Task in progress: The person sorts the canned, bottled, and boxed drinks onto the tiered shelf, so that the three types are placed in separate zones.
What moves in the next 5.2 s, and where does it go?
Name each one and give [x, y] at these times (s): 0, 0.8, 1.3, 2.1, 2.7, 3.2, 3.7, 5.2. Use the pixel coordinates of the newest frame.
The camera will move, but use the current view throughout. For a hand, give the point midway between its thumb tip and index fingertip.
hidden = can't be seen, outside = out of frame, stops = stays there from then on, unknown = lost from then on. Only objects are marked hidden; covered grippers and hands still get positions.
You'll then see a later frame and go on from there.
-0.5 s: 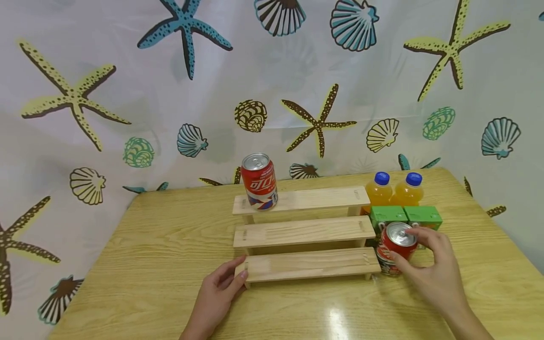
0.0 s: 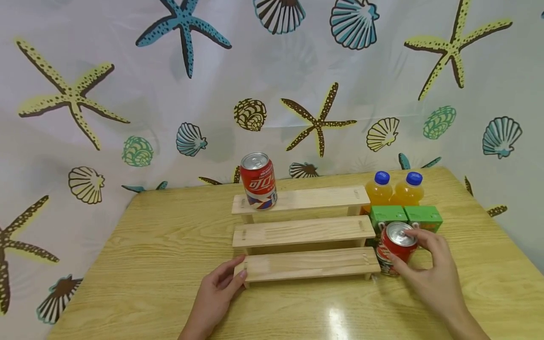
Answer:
red cola can: [395, 248] [395, 248] [396, 247] [395, 246] [396, 247] [397, 247] [400, 245] [397, 234]
right hand: [370, 238] [369, 238] [369, 238] [369, 237] [369, 237] [371, 235] [374, 233] [373, 222]

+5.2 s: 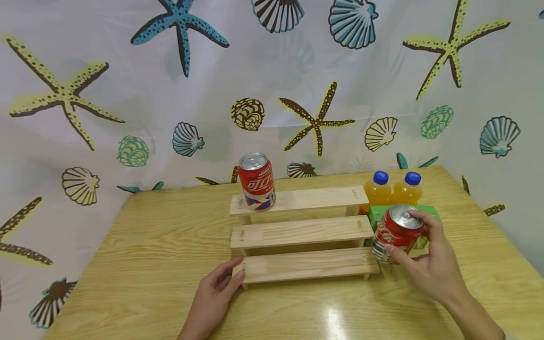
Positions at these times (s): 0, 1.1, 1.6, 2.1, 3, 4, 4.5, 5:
red cola can: [396, 234] [383, 222] [372, 211] [365, 204] [358, 190] [348, 179] [345, 175] [342, 175]
right hand: [372, 222] [359, 211] [349, 203] [343, 196] [336, 181] [324, 170] [321, 166] [319, 167]

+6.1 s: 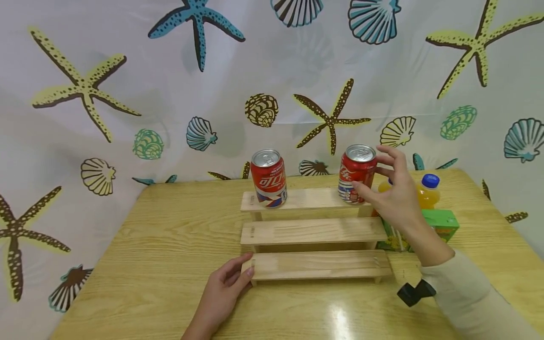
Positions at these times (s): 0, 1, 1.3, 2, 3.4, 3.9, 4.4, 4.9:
right hand: [342, 165] [348, 176] [349, 181] [353, 192] [357, 208] [361, 214] [369, 218] [373, 223]

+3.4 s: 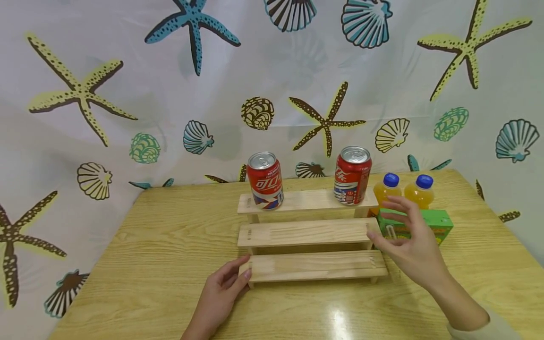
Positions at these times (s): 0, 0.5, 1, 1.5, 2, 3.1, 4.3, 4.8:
right hand: [353, 209] [356, 215] [364, 219] [369, 224] [375, 226] [388, 231] [404, 229] [404, 228]

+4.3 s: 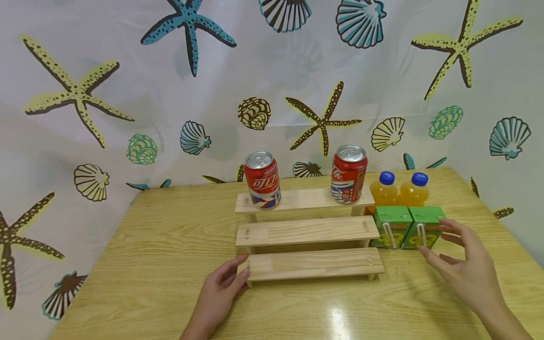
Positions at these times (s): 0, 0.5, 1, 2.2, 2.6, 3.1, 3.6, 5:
right hand: [400, 226] [400, 226] [403, 225] [400, 218] stops

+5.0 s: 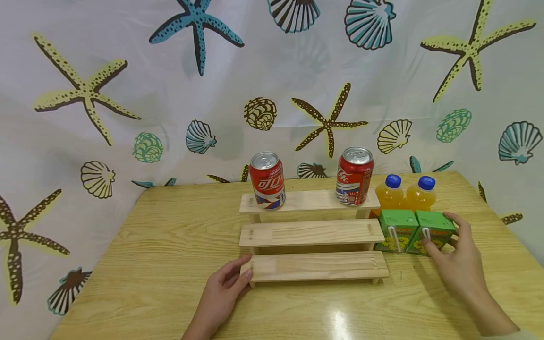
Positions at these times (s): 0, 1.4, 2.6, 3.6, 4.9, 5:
green juice carton: [432, 232] [438, 234] [442, 239] [439, 243] [421, 246] [419, 246]
right hand: [404, 217] [414, 217] [419, 224] [415, 228] [400, 231] [398, 232]

